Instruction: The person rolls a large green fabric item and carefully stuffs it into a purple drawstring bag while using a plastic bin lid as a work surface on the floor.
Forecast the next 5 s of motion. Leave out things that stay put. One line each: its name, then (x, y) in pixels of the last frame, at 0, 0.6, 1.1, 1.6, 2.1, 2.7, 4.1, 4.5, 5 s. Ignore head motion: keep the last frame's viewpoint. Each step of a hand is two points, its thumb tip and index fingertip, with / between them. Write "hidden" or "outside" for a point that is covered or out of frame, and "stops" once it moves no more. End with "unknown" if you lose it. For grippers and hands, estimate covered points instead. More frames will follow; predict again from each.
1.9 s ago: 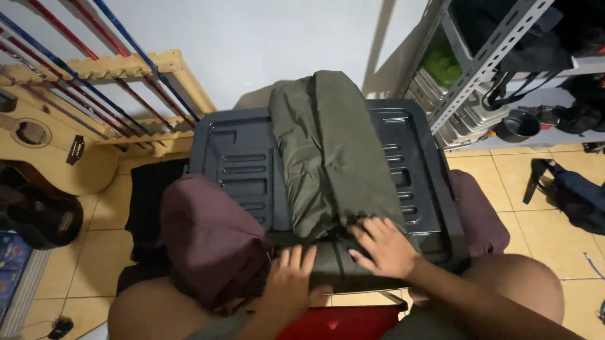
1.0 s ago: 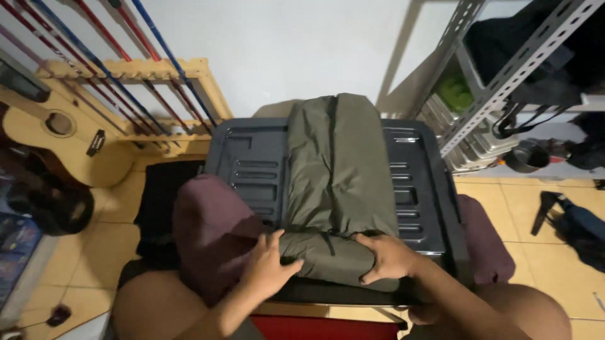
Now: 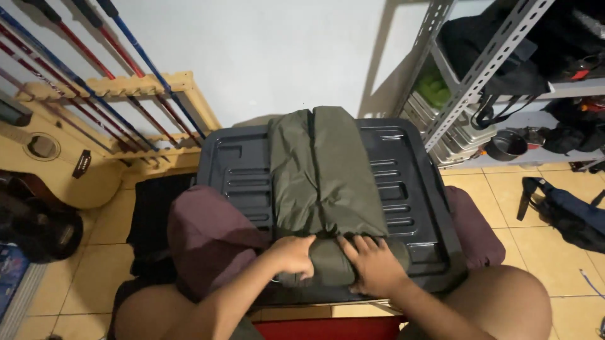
olive green fabric: (325, 198) (328, 205) (331, 213) (337, 212) (338, 219) (339, 223) (338, 232) (334, 244) (337, 244)
left hand: (302, 278)/(315, 234) (311, 288)/(311, 239) (309, 238)/(315, 201) (347, 159)/(321, 145) (326, 154)/(326, 153) (364, 197)/(378, 172) (326, 209)/(338, 198) (324, 215)/(332, 188) (319, 284)/(309, 234)
right hand: (353, 291)/(339, 237) (344, 296)/(329, 237) (358, 287)/(335, 246) (352, 276)/(332, 245) (356, 276)/(337, 262) (336, 271)/(329, 242) (330, 274)/(326, 219) (341, 277)/(331, 243) (332, 297)/(345, 235)

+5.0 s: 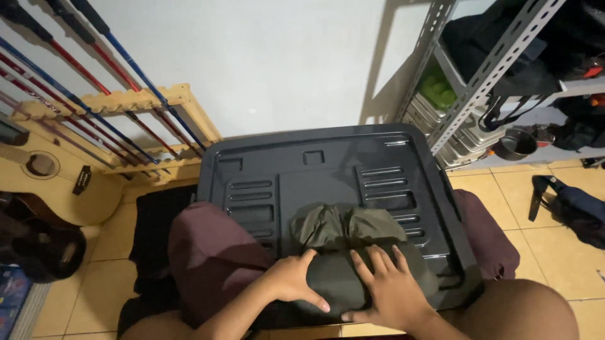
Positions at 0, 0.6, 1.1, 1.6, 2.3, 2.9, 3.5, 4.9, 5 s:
olive green fabric: (346, 263) (341, 261) (344, 270) (358, 279) (352, 291) (363, 294) (355, 283) (350, 260) (360, 258)
left hand: (329, 309)/(316, 252) (330, 225)/(328, 215) (353, 221)/(352, 221) (359, 278)/(362, 271) (368, 295)/(365, 253) (338, 307)/(373, 289) (341, 289)/(355, 286) (233, 289)/(237, 267) (241, 278)/(243, 270)
right hand: (343, 320)/(354, 253) (341, 288)/(347, 242) (349, 262)/(355, 252) (353, 273)/(348, 250) (371, 279)/(359, 257) (367, 302)/(344, 233) (360, 316)/(339, 237) (357, 284)/(352, 230) (367, 282)/(364, 227)

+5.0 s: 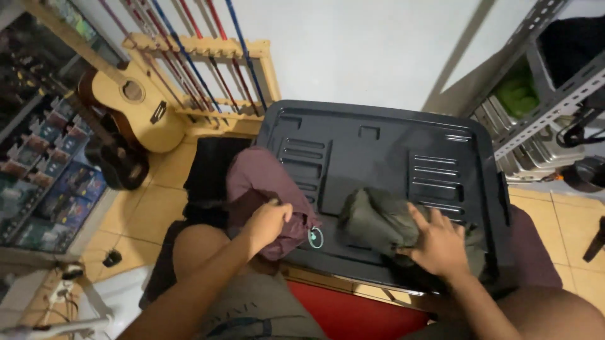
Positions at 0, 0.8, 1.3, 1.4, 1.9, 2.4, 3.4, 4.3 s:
olive green fabric: (397, 231) (327, 220) (342, 233) (343, 235) (358, 230) (364, 231) (357, 236) hidden
purple drawstring bag: (269, 200) (239, 182) (262, 178) (267, 178) (317, 160) (306, 166) (325, 160) (340, 172)
left hand: (282, 222)/(285, 216) (278, 212)/(288, 185) (316, 227)/(337, 199) (320, 224)/(338, 207) (314, 232)/(325, 212) (334, 224)/(333, 219) (343, 220)/(341, 223) (371, 233)/(367, 235)
right hand: (399, 254)/(409, 205) (330, 238)/(326, 188) (338, 229)/(335, 195) (343, 224)/(342, 204) (363, 189)/(364, 186) (352, 202)/(356, 192) (356, 217)/(354, 204) (385, 208)/(385, 208)

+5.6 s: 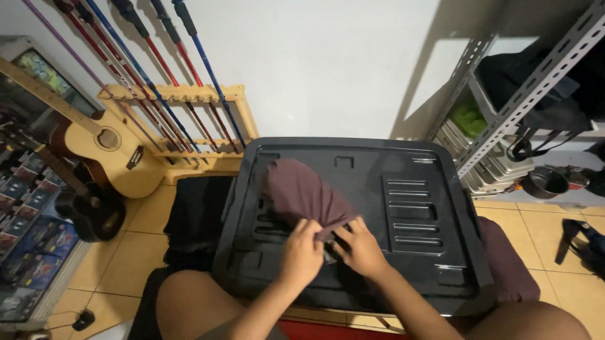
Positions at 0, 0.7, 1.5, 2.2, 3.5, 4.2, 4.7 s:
purple drawstring bag: (307, 198) (314, 214) (309, 197) (309, 194) (306, 173) (312, 176) (331, 166)
left hand: (315, 243)/(319, 235) (340, 244)/(351, 232) (359, 224)/(362, 212) (341, 228)/(361, 218) (315, 206)/(337, 191) (325, 219)/(360, 208) (349, 203)/(361, 181)
right hand: (334, 244)/(328, 224) (346, 286)/(343, 269) (392, 259)/(401, 277) (432, 243)/(435, 258) (430, 268)/(444, 286) (335, 220)/(335, 229) (392, 242)/(386, 245)

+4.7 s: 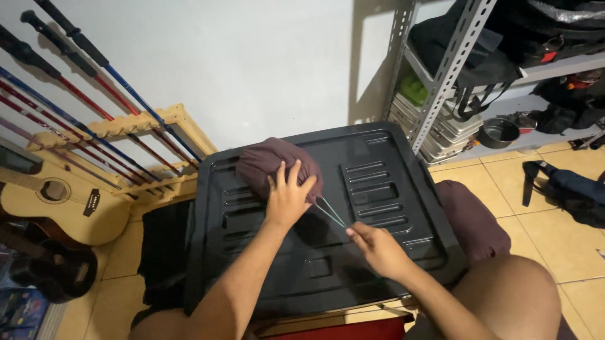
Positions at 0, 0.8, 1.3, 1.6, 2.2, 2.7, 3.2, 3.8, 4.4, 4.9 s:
purple drawstring bag: (279, 172) (288, 174) (269, 172) (273, 176) (277, 175) (277, 175) (272, 172) (269, 170) (288, 179) (298, 182)
left hand: (309, 204)/(313, 179) (322, 195)/(325, 194) (310, 206)/(322, 194) (384, 232)/(383, 224) (408, 216)/(409, 212) (410, 225)/(409, 215) (322, 203)/(322, 197) (308, 204)/(315, 194) (304, 225)/(315, 201) (324, 215)/(321, 181)
right hand: (352, 235)/(349, 239) (378, 240)/(373, 243) (393, 235)/(390, 233) (410, 227)/(409, 216) (419, 219)/(420, 211) (412, 226)/(415, 212) (427, 233)/(432, 230) (395, 262)/(395, 262) (318, 233)/(320, 221) (334, 234)/(330, 239)

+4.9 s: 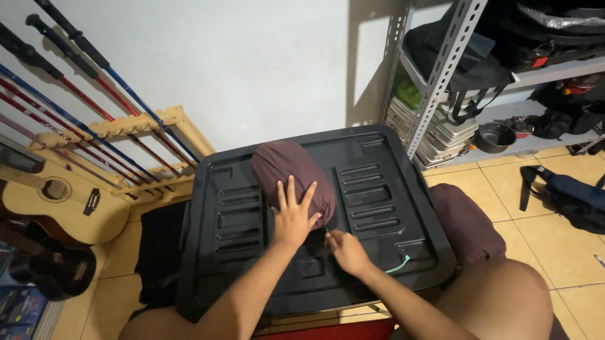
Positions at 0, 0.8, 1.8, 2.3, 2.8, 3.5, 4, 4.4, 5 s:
purple drawstring bag: (293, 183) (298, 183) (297, 191) (297, 192) (298, 190) (302, 195) stops
left hand: (318, 216)/(315, 183) (338, 220)/(338, 217) (333, 252)/(342, 260) (334, 254)/(342, 262) (333, 254)/(339, 264) (334, 245)/(333, 250) (345, 239)/(343, 243) (341, 242)/(339, 240) (343, 247)/(338, 247)
right hand: (328, 236)/(324, 240) (346, 231)/(348, 232) (330, 230)/(329, 241) (325, 233)/(328, 246) (330, 224)/(328, 227) (337, 255)/(337, 252) (348, 260)/(348, 260) (349, 243)/(350, 245) (353, 238)/(341, 234)

